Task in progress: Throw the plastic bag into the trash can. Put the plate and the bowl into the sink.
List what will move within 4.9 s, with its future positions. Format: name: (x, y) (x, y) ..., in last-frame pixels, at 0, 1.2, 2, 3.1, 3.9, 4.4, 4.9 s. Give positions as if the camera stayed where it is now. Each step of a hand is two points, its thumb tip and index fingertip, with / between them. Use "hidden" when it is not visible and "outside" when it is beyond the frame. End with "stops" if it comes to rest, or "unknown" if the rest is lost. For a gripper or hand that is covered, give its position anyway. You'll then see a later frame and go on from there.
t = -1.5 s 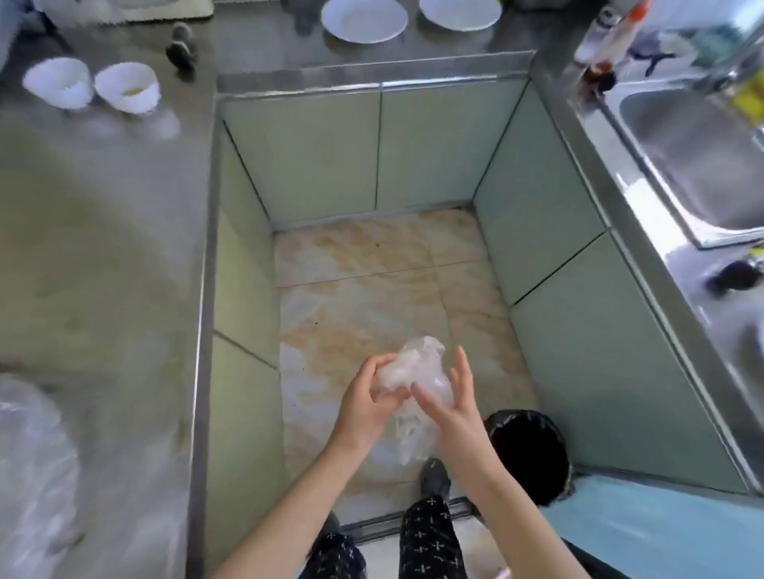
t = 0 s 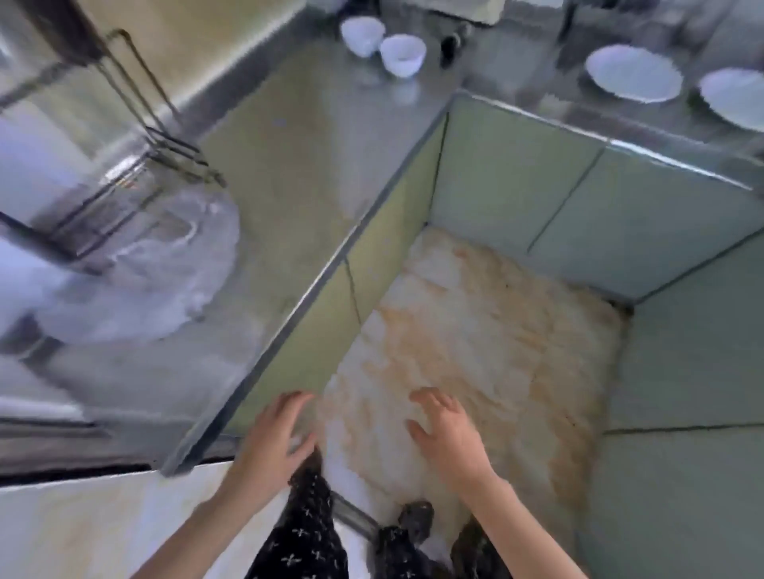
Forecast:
large clear plastic bag: (153, 275) (188, 281) (322, 303) (552, 555) (516, 555) (501, 559) (501, 559)
left hand: (315, 440)/(314, 403) (129, 285)/(117, 259) (254, 234)/(312, 223) (552, 500)/(560, 500) (520, 507)/(525, 510) (698, 541)/(699, 542) outside
right hand: (407, 412)/(408, 384) (140, 231)/(151, 200) (327, 274)/(335, 263) outside (510, 534)/(520, 553) (663, 576)/outside outside

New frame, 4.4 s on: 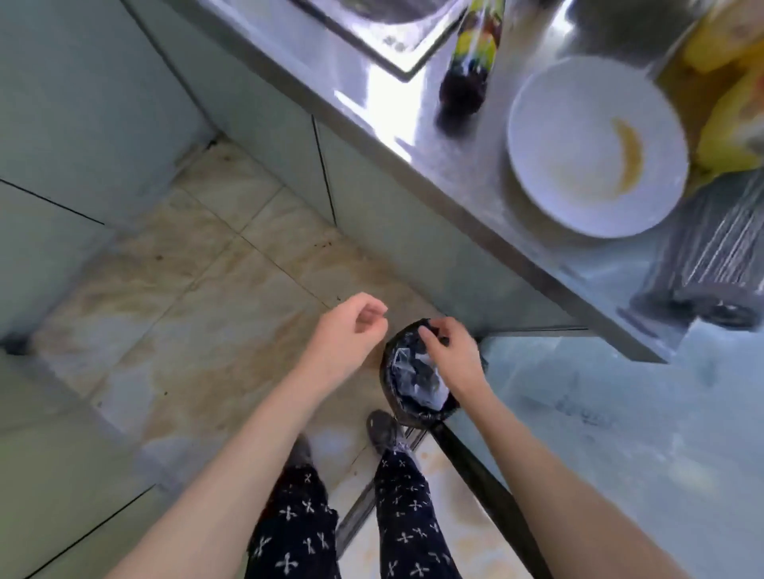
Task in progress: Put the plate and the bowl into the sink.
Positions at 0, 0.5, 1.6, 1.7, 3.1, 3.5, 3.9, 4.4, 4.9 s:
white plate with brown sauce streak: (597, 146) (597, 146) (612, 121) (622, 67) (339, 22) outside stops
left hand: (384, 320)/(387, 314) (375, 259)/(383, 257) (513, 57)/(519, 47) (508, 18)/outside outside outside outside outside outside
right hand: (422, 329)/(427, 329) (488, 373)/(488, 359) (647, 188)/(653, 189) (673, 133)/(681, 130) (355, 49)/(358, 56) outside outside outside outside

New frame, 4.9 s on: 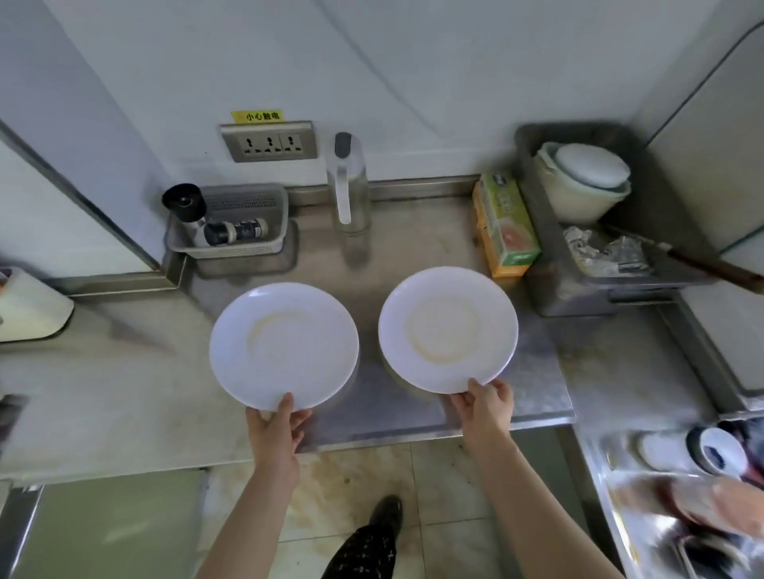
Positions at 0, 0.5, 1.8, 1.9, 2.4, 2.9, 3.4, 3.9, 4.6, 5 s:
white plate with faint stain: (448, 330) (567, 392) outside outside outside hidden hidden hidden hidden hidden
white plate with yellow ring stain: (284, 346) (390, 366) outside outside outside outside outside outside stops
left hand: (293, 392)/(271, 384) (342, 404)/(340, 388) outside outside outside outside outside outside outside outside
right hand: (468, 384)/(477, 374) (604, 479)/(616, 471) outside outside outside outside outside outside outside outside

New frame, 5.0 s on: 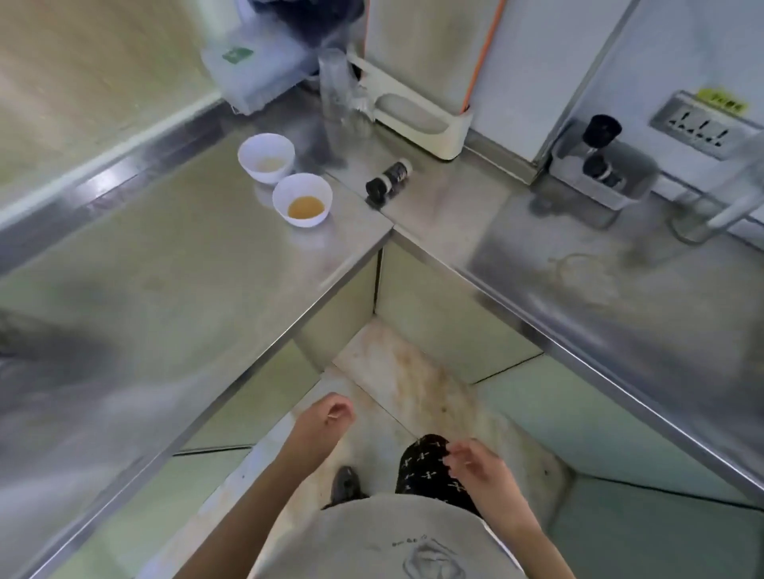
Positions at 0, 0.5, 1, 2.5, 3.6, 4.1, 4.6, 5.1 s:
white bowl with brown sauce: (302, 201) (302, 201) (306, 194) (452, 311) outside outside outside outside
white bowl with pale residue: (266, 158) (266, 158) (266, 158) (542, 359) outside outside outside hidden
left hand: (353, 417)/(357, 416) (278, 309)/(281, 300) (294, 203)/(287, 200) (415, 309)/(428, 290) outside outside outside outside
right hand: (448, 465)/(443, 458) (356, 260)/(352, 260) (314, 156)/(315, 159) (540, 384)/(541, 370) outside outside outside outside

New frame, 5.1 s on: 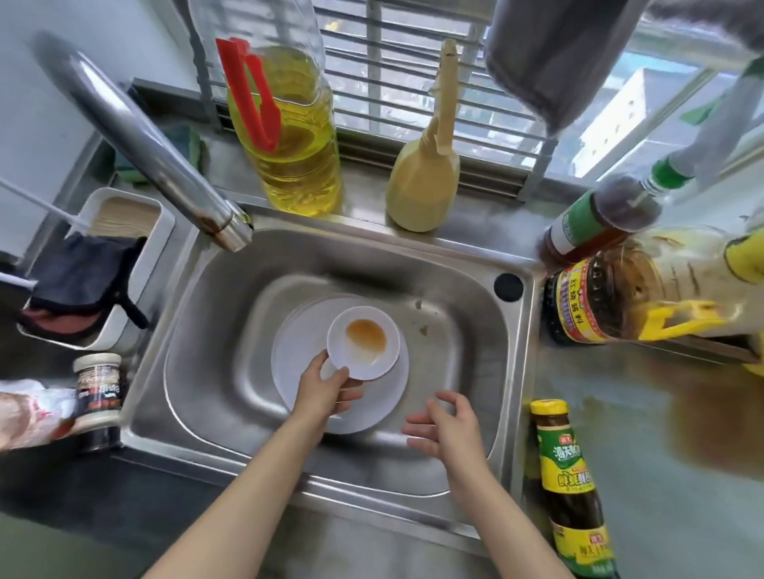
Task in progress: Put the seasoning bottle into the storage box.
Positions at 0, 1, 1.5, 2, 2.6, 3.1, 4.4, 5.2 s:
yellow-capped oyster sauce bottle: (571, 489) (549, 451) (414, 485) outside outside outside outside outside
black-capped spice jar: (98, 400) (98, 400) (98, 400) (98, 400) (109, 394) outside outside outside
left hand: (347, 367)/(331, 349) (364, 527)/(368, 511) (335, 518)/(312, 472) outside outside outside outside outside
right hand: (428, 402)/(432, 393) (531, 494)/(587, 461) (378, 547)/(400, 484) outside (92, 434)/(130, 411) outside outside outside

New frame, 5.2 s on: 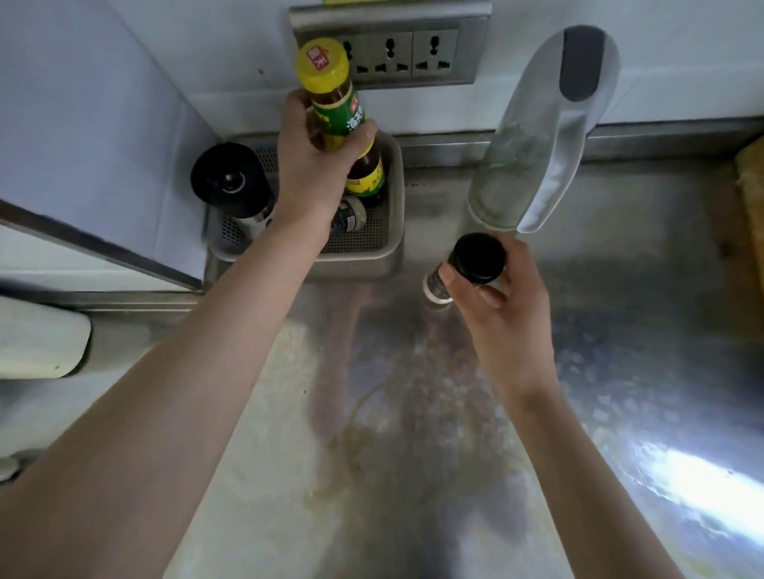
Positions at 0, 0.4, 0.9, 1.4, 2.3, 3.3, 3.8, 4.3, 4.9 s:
black-capped spice jar: (463, 269) (458, 281) (427, 297) (387, 225) (357, 200) (359, 200) (358, 200) (359, 224) hidden
black-capped spice jar: (346, 215) (346, 215) (311, 224) (300, 222) (316, 223) (323, 201) (319, 199) (315, 226) hidden
left hand: (371, 133)/(334, 102) (359, 187)/(316, 137) (296, 250)/(283, 214) (307, 218)/(295, 183) (334, 230)/(311, 185) (328, 205)/(310, 155) (328, 205)/(299, 156) (364, 335)/(354, 297) outside
right hand: (443, 268)/(463, 243) (438, 277)/(460, 251) (411, 289)/(433, 266) (370, 224)/(399, 191) (353, 205)/(370, 164) (356, 212)/(379, 163) (357, 206)/(386, 157) (435, 370)/(449, 334) outside

